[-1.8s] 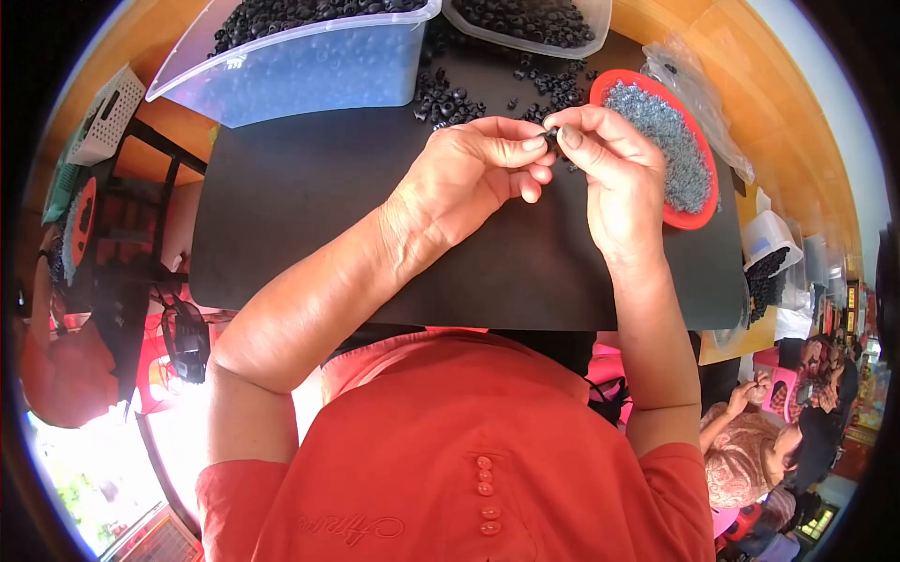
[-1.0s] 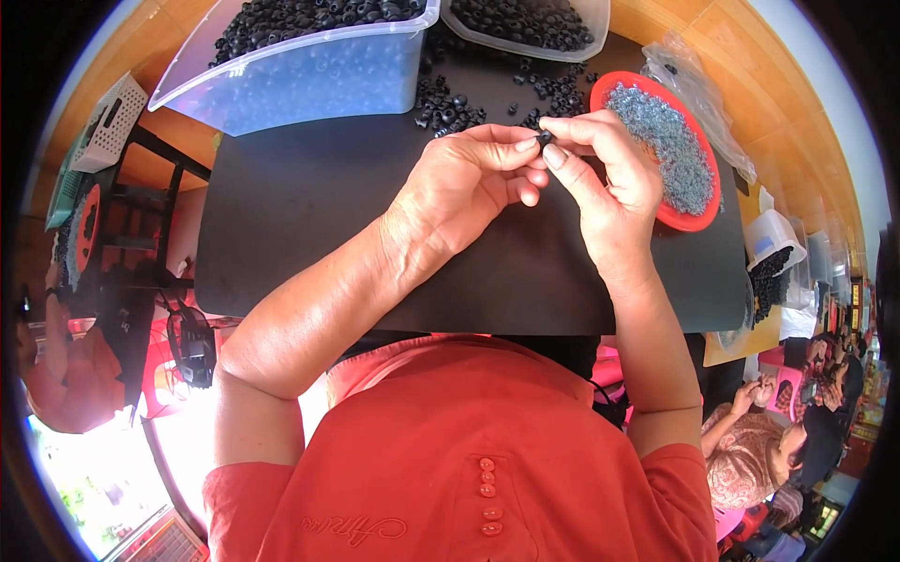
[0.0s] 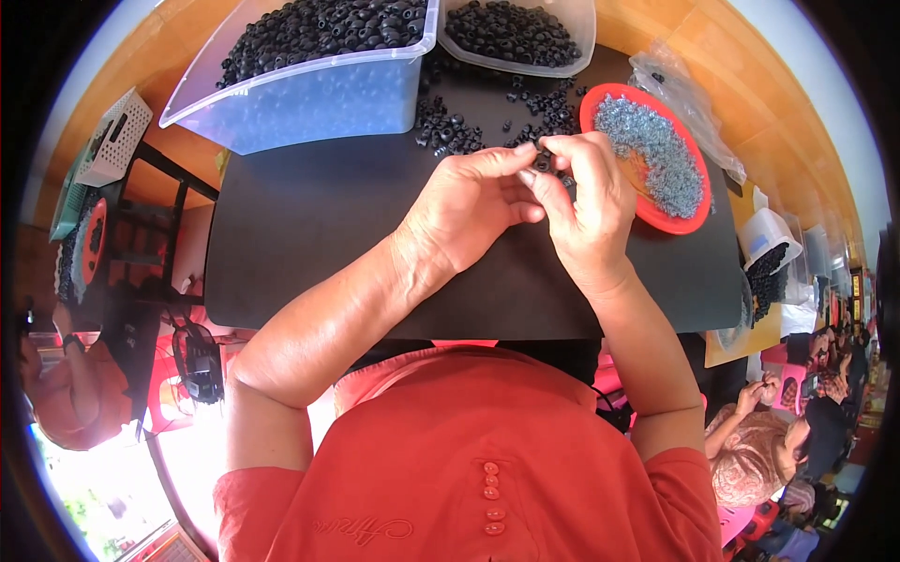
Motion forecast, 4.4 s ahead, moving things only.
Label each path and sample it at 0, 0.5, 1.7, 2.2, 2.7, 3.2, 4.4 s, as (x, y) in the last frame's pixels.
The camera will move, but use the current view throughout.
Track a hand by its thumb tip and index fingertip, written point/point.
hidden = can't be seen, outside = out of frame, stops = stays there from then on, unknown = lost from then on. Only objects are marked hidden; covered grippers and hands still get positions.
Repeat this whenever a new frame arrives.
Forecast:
left hand: (520, 149)/(533, 158) (517, 140)/(539, 160) (501, 149)/(502, 165) (513, 162)/(520, 173) (515, 149)/(535, 170) (517, 160)/(525, 174) (543, 201)/(542, 205)
right hand: (539, 169)/(552, 151) (528, 164)/(552, 157) (497, 112)/(486, 109) (495, 111)/(499, 101) (531, 174)/(547, 160) (521, 186)/(542, 175) (506, 136)/(504, 122)

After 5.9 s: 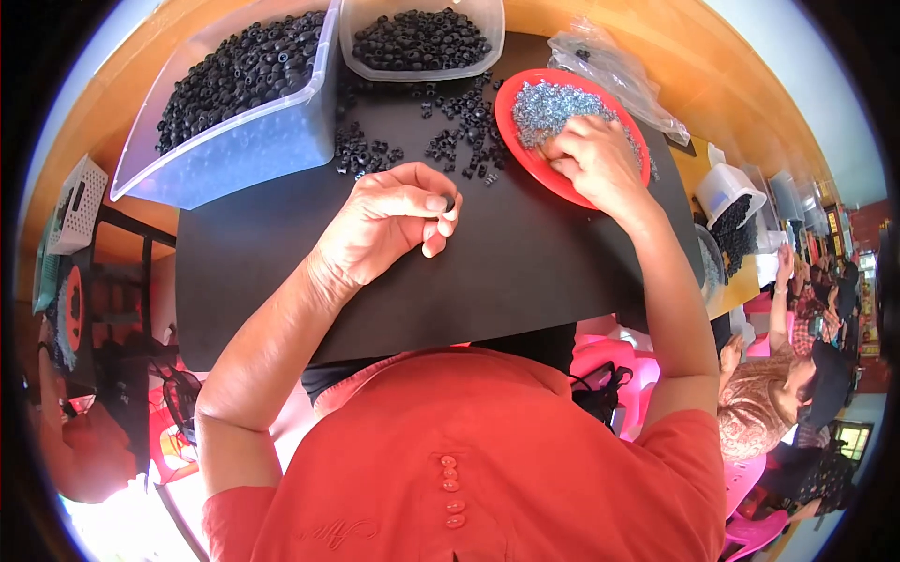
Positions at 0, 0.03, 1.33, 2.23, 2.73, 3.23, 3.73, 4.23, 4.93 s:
black plastic cap: (450, 202) (449, 199) (458, 210) (455, 214) (457, 214) (457, 218) (456, 220) (459, 223) (464, 226)
left hand: (438, 202)/(443, 197) (439, 199)/(446, 195) (455, 208)/(466, 200) (454, 213)/(462, 206) (455, 214)/(462, 208) (457, 216)/(462, 212) (455, 218)/(463, 213) (458, 222)/(464, 217) (462, 225)/(468, 218)
right hand: (567, 159)/(555, 145) (569, 158)/(556, 144) (579, 168)/(570, 158) (576, 163)/(573, 147) (641, 167)/(648, 148) (639, 149)/(636, 130) (637, 141)/(636, 125) (633, 136)/(631, 122) (642, 133)/(643, 118)

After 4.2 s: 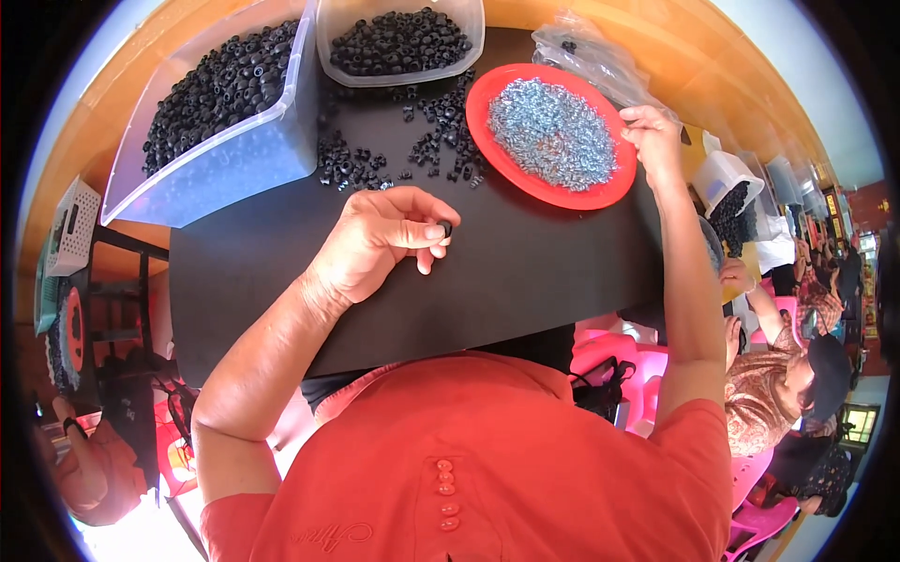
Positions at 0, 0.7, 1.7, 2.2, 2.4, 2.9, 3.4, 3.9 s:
right hand: (624, 129)/(621, 115) (632, 125)/(633, 109) (580, 174)/(564, 173) (578, 171)/(562, 166) (577, 174)/(563, 170) (565, 172)/(555, 167) (557, 172)/(549, 167) (539, 188)/(543, 188)

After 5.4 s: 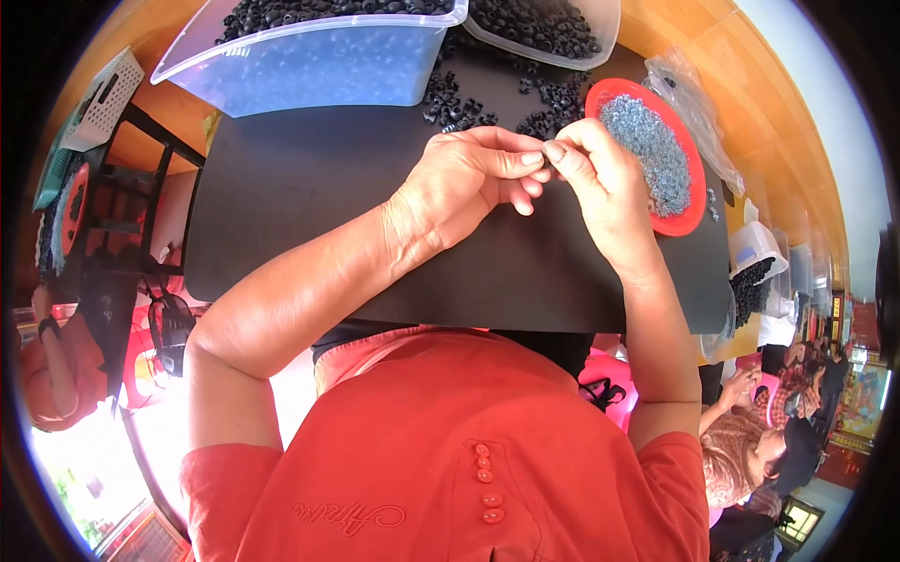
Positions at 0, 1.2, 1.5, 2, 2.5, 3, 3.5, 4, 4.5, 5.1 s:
black plastic cap: (546, 157) (569, 301) (562, 242) (542, 134) (550, 138) (550, 145) (548, 135) (576, 120) (572, 136) (570, 143)
small black plastic insert: hidden (520, 142) (563, 126) (551, 134) hidden hidden hidden hidden hidden hidden
left hand: (533, 151)/(542, 152) (561, 310)/(572, 305) (548, 174)/(558, 171) (529, 129)/(536, 123) (531, 133)/(541, 129) (535, 142)/(541, 135) (539, 141)/(529, 113) (561, 119)/(549, 89) (563, 129)/(563, 126) (565, 151)/(564, 141)
right hand: (553, 151)/(560, 154) (537, 139)/(533, 131) (570, 134)/(575, 124) (564, 140)/(564, 127) (564, 132)/(559, 123) (563, 136)/(561, 124) (567, 138)/(571, 120) (571, 129)/(592, 96) (579, 143)/(584, 109) (585, 141)/(586, 123)

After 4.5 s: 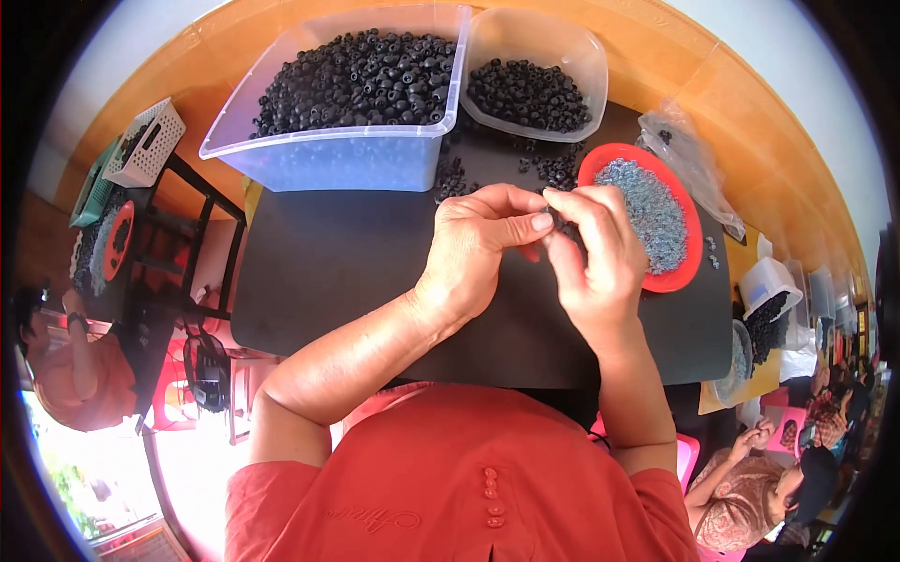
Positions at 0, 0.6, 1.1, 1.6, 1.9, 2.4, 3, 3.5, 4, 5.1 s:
left hand: (546, 214)/(548, 209) (551, 231)/(551, 222) (543, 211)/(551, 219) (531, 205)/(556, 221) (538, 210)/(555, 222) (539, 188)/(540, 200) (502, 188)/(505, 181) (511, 172)/(522, 167) (567, 195)/(571, 176) (565, 227)/(567, 222)
right hand: (562, 224)/(561, 196) (567, 221)/(565, 207) (557, 228)/(564, 207) (551, 226)/(568, 215) (551, 229)/(566, 223) (537, 229)/(561, 185) (607, 191)/(613, 176) (600, 236)/(608, 230) (603, 247)/(612, 239) (596, 248)/(603, 228)

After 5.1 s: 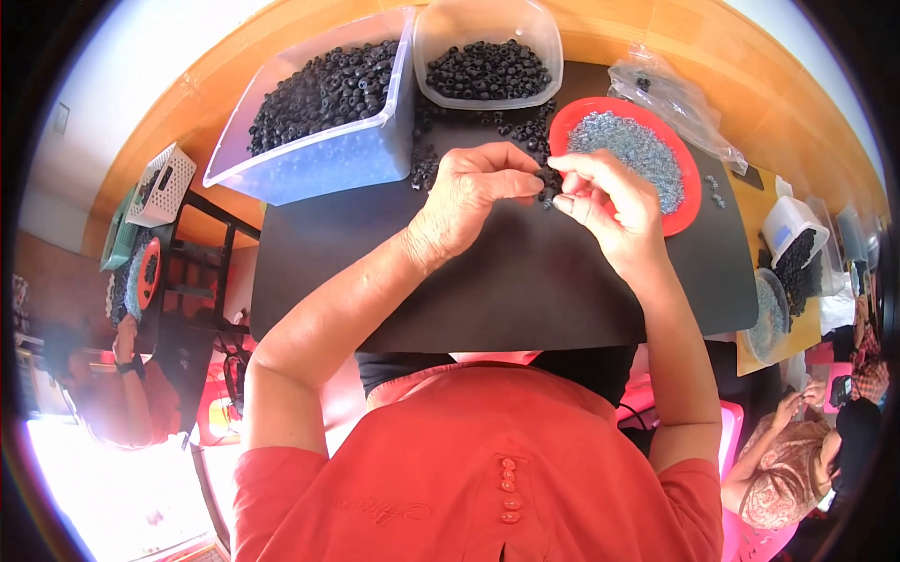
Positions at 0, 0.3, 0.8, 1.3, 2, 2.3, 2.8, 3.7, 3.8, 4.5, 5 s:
black plastic cap: (547, 180) (524, 192) (514, 193) (513, 198) (513, 198) (509, 205) (513, 209) (502, 189) (501, 188) (509, 194) (513, 192)
left hand: (531, 183)/(536, 179) (508, 193)/(518, 188) (509, 198)/(508, 194) (512, 210)/(504, 201) (512, 208)/(508, 195) (509, 213)/(507, 200) (512, 215)/(508, 207) (495, 187)/(496, 187) (493, 186)/(496, 186) (499, 191)/(508, 189) (501, 191)/(517, 189)
right hand: (565, 196)/(565, 174) (540, 200)/(531, 181) (532, 190)/(524, 184) (539, 198)/(533, 193) (536, 203)/(528, 190) (531, 212)/(526, 201) (530, 217)/(525, 204) (654, 190)/(642, 181) (646, 198)/(634, 193) (630, 206)/(625, 202) (593, 192)/(591, 186)

